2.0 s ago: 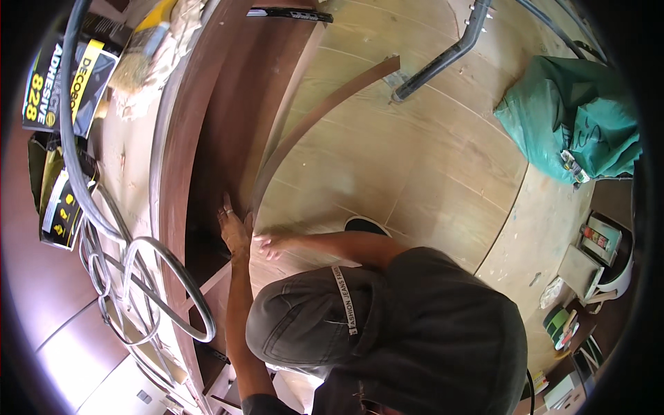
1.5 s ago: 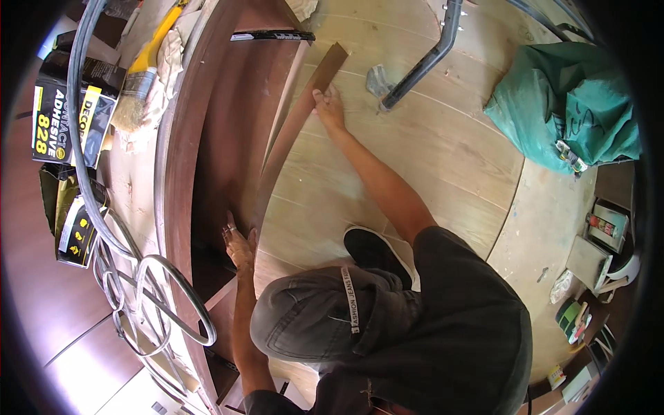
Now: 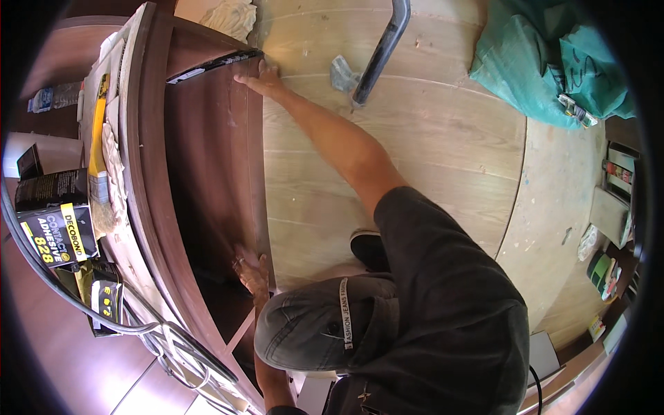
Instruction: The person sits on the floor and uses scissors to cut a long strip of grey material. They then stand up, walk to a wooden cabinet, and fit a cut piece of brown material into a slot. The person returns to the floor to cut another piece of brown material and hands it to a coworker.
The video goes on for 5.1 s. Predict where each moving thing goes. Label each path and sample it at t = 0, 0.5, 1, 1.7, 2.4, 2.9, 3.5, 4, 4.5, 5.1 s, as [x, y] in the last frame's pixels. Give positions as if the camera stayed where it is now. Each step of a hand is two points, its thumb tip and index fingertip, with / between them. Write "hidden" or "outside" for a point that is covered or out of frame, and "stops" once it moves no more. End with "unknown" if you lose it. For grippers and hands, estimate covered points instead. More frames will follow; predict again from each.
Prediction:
long brown laminate strip: [257, 202] [261, 208] [261, 194] [273, 249] [272, 262] [269, 260] [270, 271] [269, 270] [285, 272] [314, 299]
left hand: [265, 257]/[236, 248] [268, 258]/[239, 249] [268, 251]/[243, 239] [285, 286]/[280, 289] [267, 290]/[275, 285] [266, 286]/[270, 282] [269, 286]/[274, 282] [267, 288]/[271, 279] [291, 289]/[297, 282] [309, 312]/[307, 304]
right hand: [232, 80]/[268, 59] [233, 87]/[268, 61] [276, 163]/[277, 146] [264, 230]/[271, 201] [262, 233]/[268, 204] [258, 231]/[267, 202] [264, 255]/[252, 245] [265, 256]/[262, 253] [276, 258]/[274, 252] [301, 273]/[300, 265]

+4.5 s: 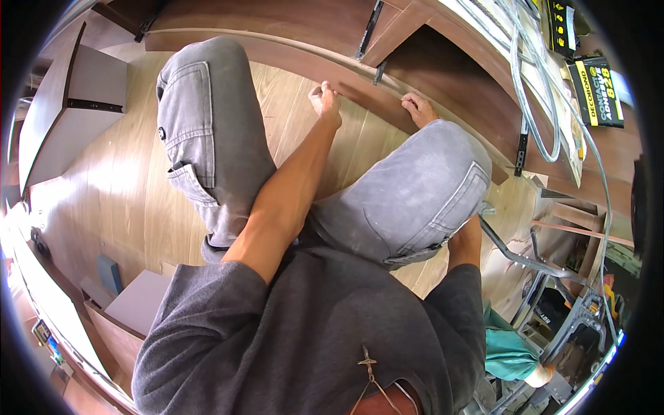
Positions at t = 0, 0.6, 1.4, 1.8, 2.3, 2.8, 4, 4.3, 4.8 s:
long brown laminate strip: [363, 91] [349, 123] [240, 49] hidden hidden hidden hidden hidden hidden
left hand: [326, 81]/[320, 87] [334, 111]/[338, 110] [339, 32]/[339, 64] unknown
right hand: [404, 102]/[404, 101] [402, 132]/[401, 131] [522, 174]/[510, 165] [532, 199]/[525, 200] [347, 371]/[356, 358] outside outside outside outside

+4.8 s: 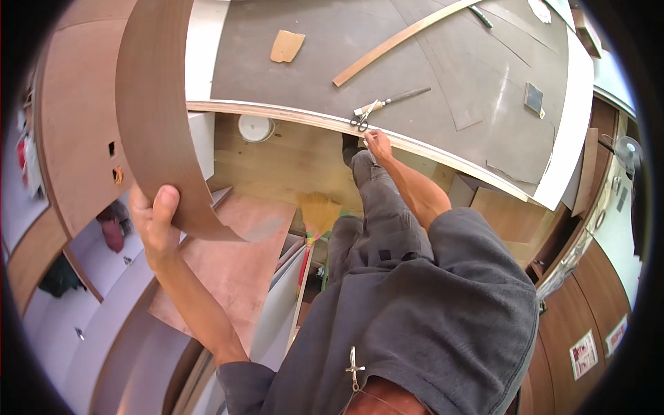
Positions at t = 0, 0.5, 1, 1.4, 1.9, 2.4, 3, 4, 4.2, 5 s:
long brown laminate strip: [156, 135] [254, 7] outside outside [406, 91] [412, 110] [424, 185] [420, 284] [420, 285] [437, 306]
dark-handled scissors: [364, 116] [368, 113] [386, 109] [369, 251] [352, 355] [373, 347] [386, 339] [382, 364] [385, 365] [395, 367]
left hand: [162, 185]/[165, 166] [237, 30]/[241, 26] outside outside [593, 208]/[531, 99] [574, 201]/[509, 115] [560, 275]/[505, 143] [515, 370]/[518, 250] [511, 371]/[528, 254] [513, 380]/[541, 269]
right hand: [366, 134]/[369, 136] [359, 122]/[364, 129] [381, 143]/[397, 144] [340, 285]/[356, 255] [320, 369]/[348, 288] [335, 362]/[361, 286] [343, 332]/[364, 298] [337, 369]/[375, 315] [340, 374]/[379, 313] [352, 372]/[383, 315]

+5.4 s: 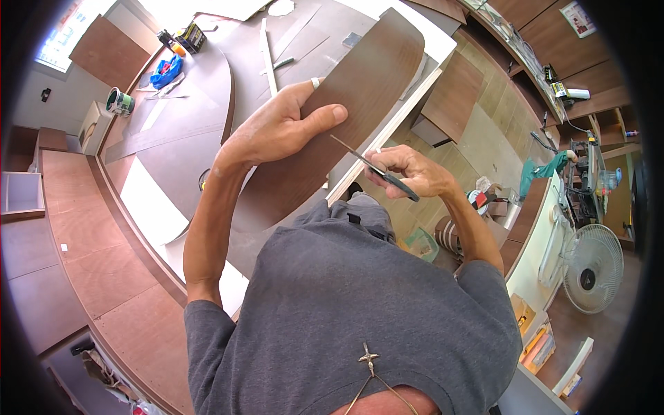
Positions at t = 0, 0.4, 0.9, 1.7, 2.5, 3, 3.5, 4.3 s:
long brown laminate strip: [324, 143] [324, 137] [315, 73] outside outside outside outside [348, 34]
dark-handled scissors: [377, 169] [377, 165] [393, 120] [338, 24] [356, 11] [380, 28] outside [424, 45]
left hand: [346, 112]/[342, 102] [344, 104]/[344, 94] [319, 30]/[325, 28] outside outside outside outside outside
right hand: [385, 198]/[393, 184] [384, 194]/[394, 181] [379, 161]/[370, 134] [317, 73]/[359, 40] [336, 47]/[379, 29] [365, 53]/[377, 28] outside [405, 57]/[407, 54]

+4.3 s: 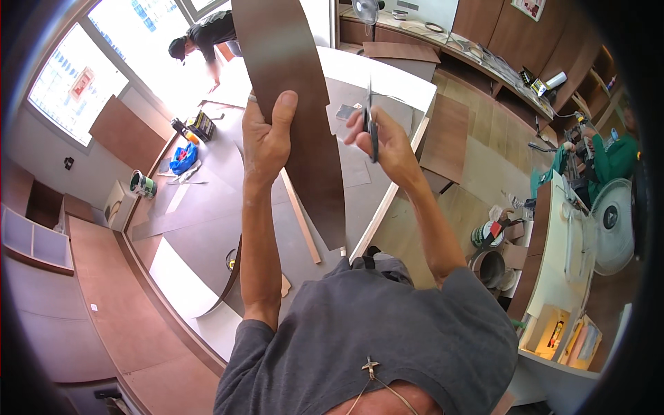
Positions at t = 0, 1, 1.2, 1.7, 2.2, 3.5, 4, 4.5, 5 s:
long brown laminate strip: [309, 135] [206, 148] [180, 195] [213, 287] [199, 301] [238, 197] [252, 202] [162, 288] [144, 295]
dark-handled scissors: [370, 119] [418, 256] [406, 253] [352, 229] [340, 227] stops
left hand: [290, 93]/[287, 79] [202, 155]/[202, 146] [186, 205]/[190, 196] [217, 310]/[211, 309] [213, 312]/[205, 300] [248, 212]/[233, 188] [253, 184]/[233, 161] [157, 294]/[149, 267] [148, 303]/[136, 291]
right hand: [355, 136]/[359, 132] [414, 261]/[420, 266] [404, 256]/[413, 258] [349, 230]/[356, 233] [339, 232]/[338, 227] [409, 317]/[411, 317] [428, 321]/[427, 321] [410, 319]/[409, 320] [392, 253]/[393, 253]

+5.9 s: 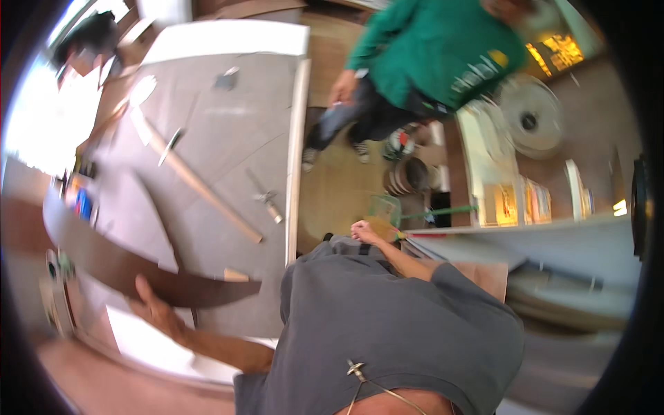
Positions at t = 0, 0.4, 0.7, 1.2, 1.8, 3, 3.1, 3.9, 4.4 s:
long brown laminate strip: [140, 275] [152, 246] [153, 241] [158, 231] [154, 270] [151, 218] [148, 220] [171, 240] [238, 161]
yellow pencil: hidden hidden hidden hidden hidden hidden [615, 254] [407, 106] [404, 93]
left hand: [138, 278]/[133, 275] [138, 245]/[130, 234] [144, 244]/[133, 231] [156, 238]/[144, 223] [173, 284]/[156, 266] [171, 236]/[156, 219] [168, 241]/[152, 224] [166, 241]/[159, 229] [240, 153]/[212, 149]
right hand: [351, 227]/[351, 227] [348, 230]/[348, 232] [346, 232]/[345, 233] [342, 226]/[343, 230] [270, 24]/[281, 3] unknown

